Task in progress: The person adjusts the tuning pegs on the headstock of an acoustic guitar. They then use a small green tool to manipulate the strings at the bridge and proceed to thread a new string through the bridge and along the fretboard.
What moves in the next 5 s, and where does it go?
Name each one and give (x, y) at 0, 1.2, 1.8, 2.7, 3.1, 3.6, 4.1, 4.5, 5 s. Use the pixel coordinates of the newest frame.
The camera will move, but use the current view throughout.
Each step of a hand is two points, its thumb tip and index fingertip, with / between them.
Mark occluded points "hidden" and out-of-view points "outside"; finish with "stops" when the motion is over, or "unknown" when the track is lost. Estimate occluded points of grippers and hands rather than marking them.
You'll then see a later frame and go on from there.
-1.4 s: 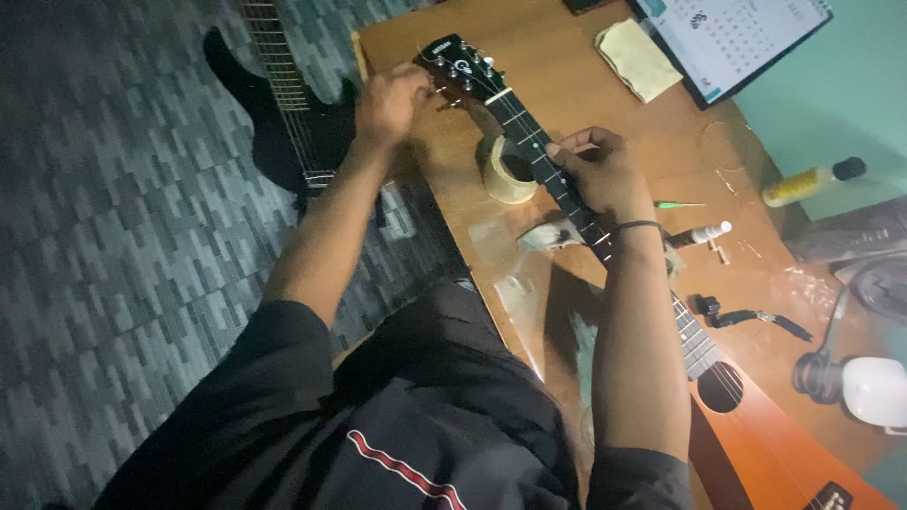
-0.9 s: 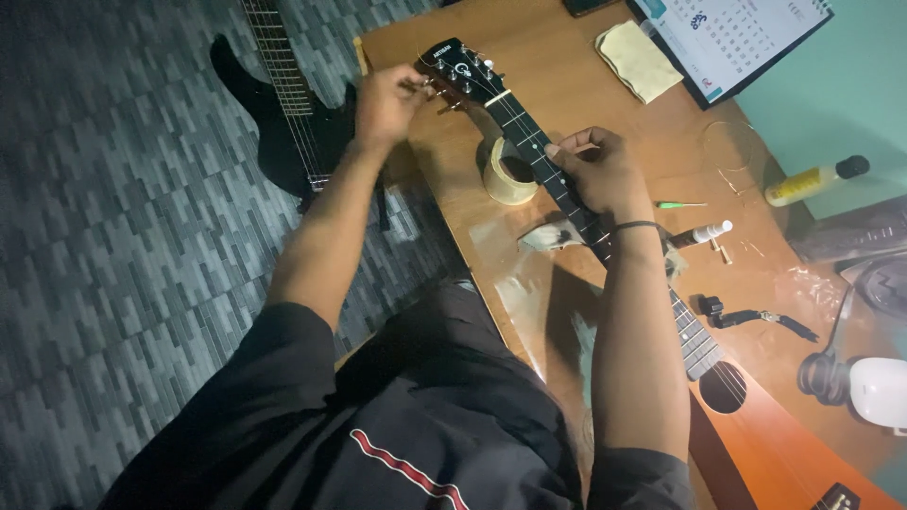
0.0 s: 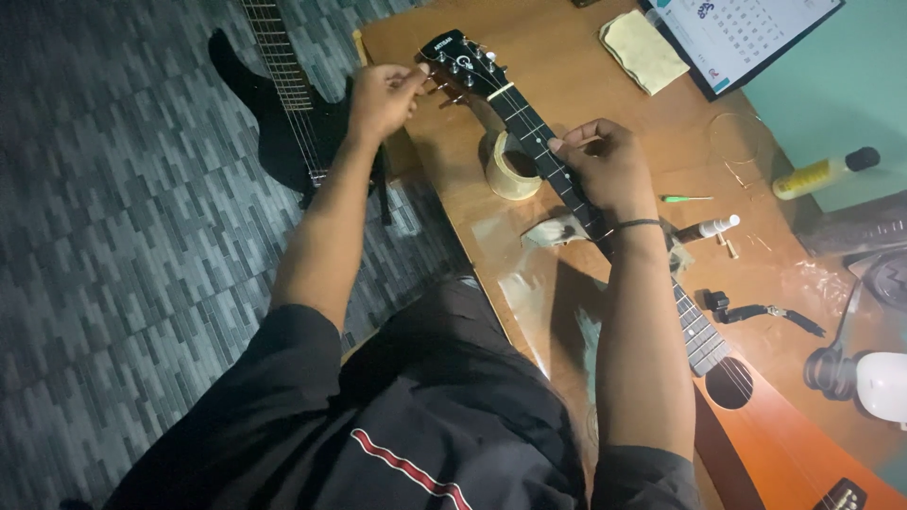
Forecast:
thin guitar string: (602, 227) (593, 214) stops
left hand: (425, 73)/(423, 82) (440, 58)/(435, 25) (444, 49)/(440, 44) (436, 55)/(430, 52) (430, 58)/(432, 75) (436, 66)/(424, 62) (444, 67)/(434, 72) (445, 74)/(434, 70) (446, 76)/(432, 74)

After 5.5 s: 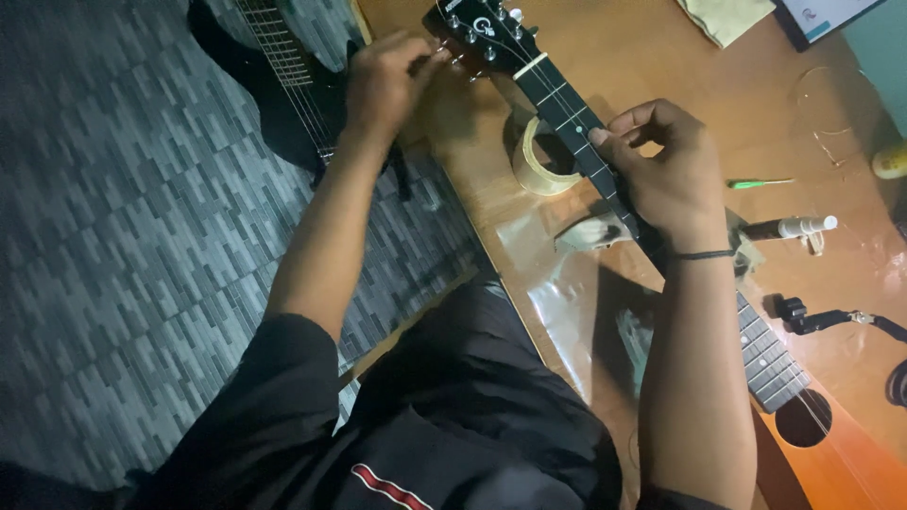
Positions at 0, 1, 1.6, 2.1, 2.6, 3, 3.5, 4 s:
thin guitar string: (638, 215) (636, 217) (710, 283) (663, 221) (655, 221) (658, 220) (651, 221) (649, 222)
left hand: (449, 62)/(435, 59) (451, 57)/(435, 56) (420, 23)/outside (427, 21)/(419, 18) (434, 13)/(431, 20) (439, 19)/(431, 18) (434, 20)/(433, 25) (435, 12)/(417, 40)
right hand: (596, 133)/(612, 136) (594, 132)/(612, 139) (575, 84)/(584, 80) (460, 24)/(459, 22) (465, 15)/(474, 30) (464, 15)/(465, 45) (467, 28)/(466, 42) (465, 13)/(465, 28)

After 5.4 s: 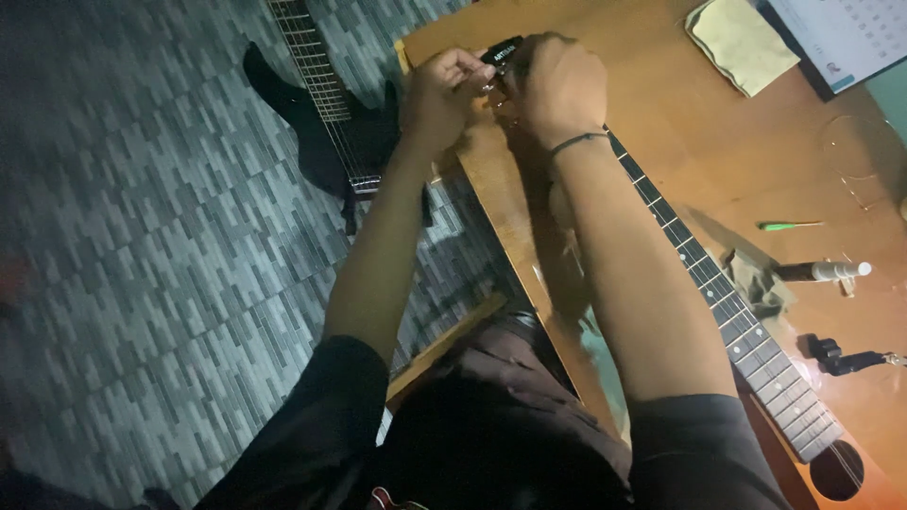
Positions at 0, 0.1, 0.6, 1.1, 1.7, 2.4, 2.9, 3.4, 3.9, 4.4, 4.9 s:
thin guitar string: (697, 269) (697, 269) (694, 267) (692, 266) (698, 272) (699, 275) (724, 314) (748, 371) (756, 374) (731, 322) (734, 326)
left hand: (494, 68)/(487, 76) (489, 64)/(487, 71) (486, 71)/(487, 72) (490, 73)/(488, 76) (493, 61)/(489, 60) (497, 67)/(494, 72) (504, 58)/(510, 53) (516, 62)/(515, 59) (527, 41)/(522, 46) (498, 50)/(500, 46) (493, 56)/(495, 61)
right hand: (518, 68)/(528, 76) (503, 87)/(531, 79) (511, 69)/(534, 61) (515, 90)/(524, 63) (520, 75)/(526, 65) (526, 57)/(533, 75) (566, 27)/(570, 30) (565, 40)/(571, 30) (544, 28)/(558, 27) (537, 35)/(546, 49) (536, 48)/(541, 64)

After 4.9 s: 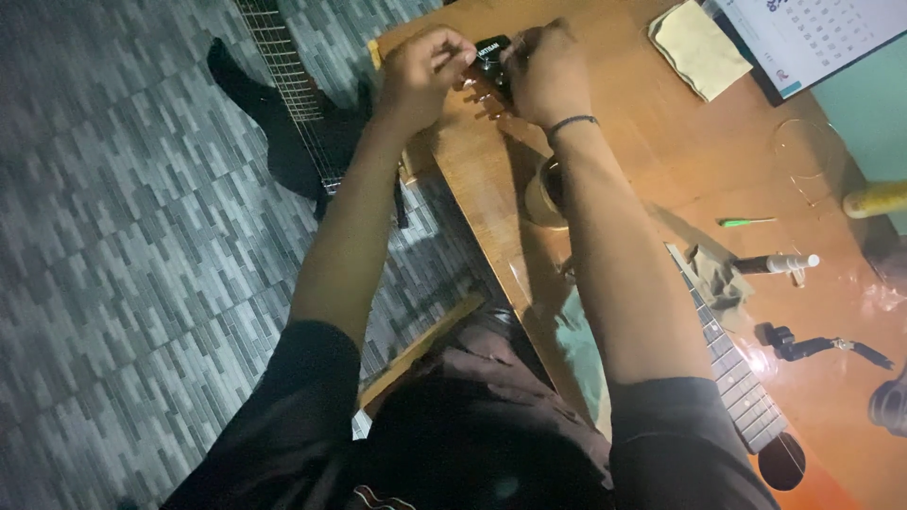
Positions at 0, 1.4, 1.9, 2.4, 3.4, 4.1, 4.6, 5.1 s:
small green-handled tool: (744, 221) (744, 221) (744, 221) (744, 221) (744, 221) (744, 221) outside outside
thin guitar string: (700, 315) (530, 66) (585, 181) (587, 258) (645, 361) (672, 432) (674, 437) hidden
left hand: (469, 53)/(471, 58) (533, 104)/(540, 112) (494, 28)/outside (376, 52)/(396, 67) (567, 302)/(543, 255) (694, 446)/(684, 454) (669, 428)/(649, 412) (587, 362)/(587, 358)
right hand: (510, 48)/(515, 63) (508, 14)/(509, 25) (604, 223)/(639, 181) (758, 399)/(759, 393) (665, 434)/(674, 433) (732, 391)/(737, 384) (669, 222)/(689, 185) outside

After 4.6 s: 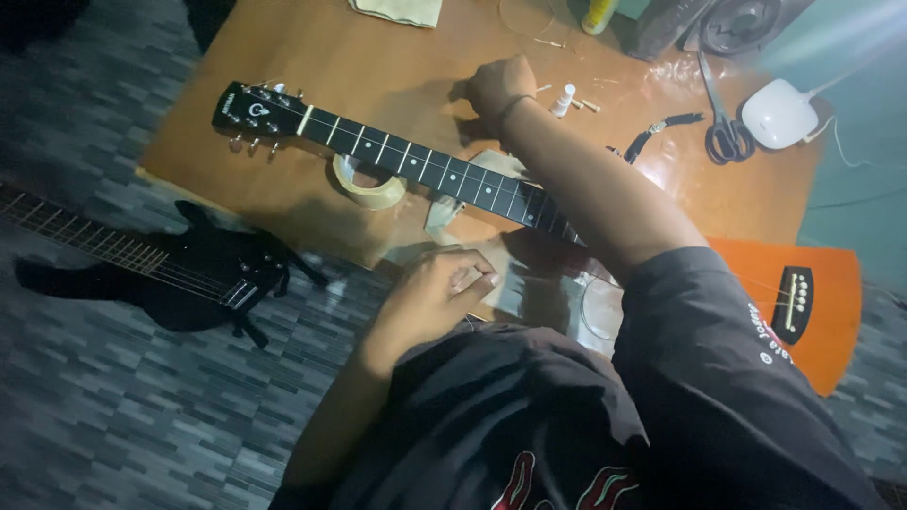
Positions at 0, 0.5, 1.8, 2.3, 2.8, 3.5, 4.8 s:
small green-handled tool: (528, 164) (829, 214) outside outside outside outside outside
thin guitar string: (546, 279) hidden (678, 365) stops
left hand: (496, 277)/(493, 277) (441, 275)/(443, 273) (658, 353)/(645, 348) (850, 352)/(861, 329) (841, 365)/(835, 357) (836, 357)/(815, 352) (822, 353)/(797, 353)
right hand: (450, 130)/(446, 93) (694, 186)/(723, 190) outside/(906, 342) (830, 350)/(853, 344) (797, 341)/(855, 353) (807, 348)/(819, 320) (815, 350)/(816, 321)

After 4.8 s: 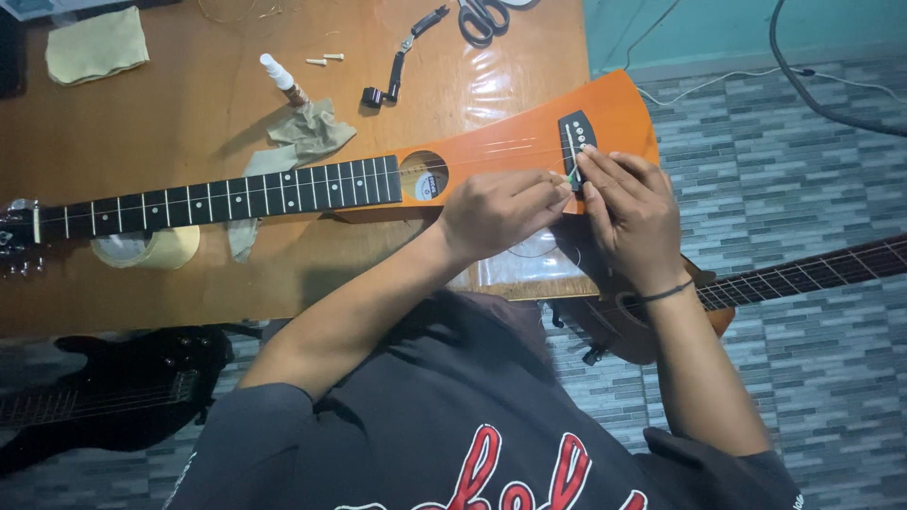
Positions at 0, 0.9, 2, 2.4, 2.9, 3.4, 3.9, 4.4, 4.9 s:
small green-handled tool: (568, 176) (565, 182) (558, 180) (556, 170) (539, 160) (543, 154) (545, 159) (520, 152) (106, 207)
cream bridge pin: (586, 153) (586, 153) (586, 153) (586, 153) (581, 147) (587, 151) (589, 137) (611, 131) (433, 97)
thin guitar string: (531, 255) (531, 255) (531, 255) (531, 255) (531, 255) (531, 255) (531, 255) (482, 242) (302, 224)
left hand: (568, 192)/(549, 203) (562, 195)/(542, 210) (548, 193)/(526, 205) (542, 181)/(533, 186) (535, 163)/(549, 143) (542, 157)/(547, 138) (549, 163)/(551, 144) (513, 158)/(496, 122) (111, 229)/(44, 213)
right hand: (589, 187)/(576, 158) (583, 184)/(576, 157) (586, 187)/(579, 158) (589, 166)/(585, 144) (589, 154)/(586, 144) (600, 141)/(600, 138) (599, 119)/(601, 118) (628, 108)/(631, 112) (389, 80)/(415, 70)

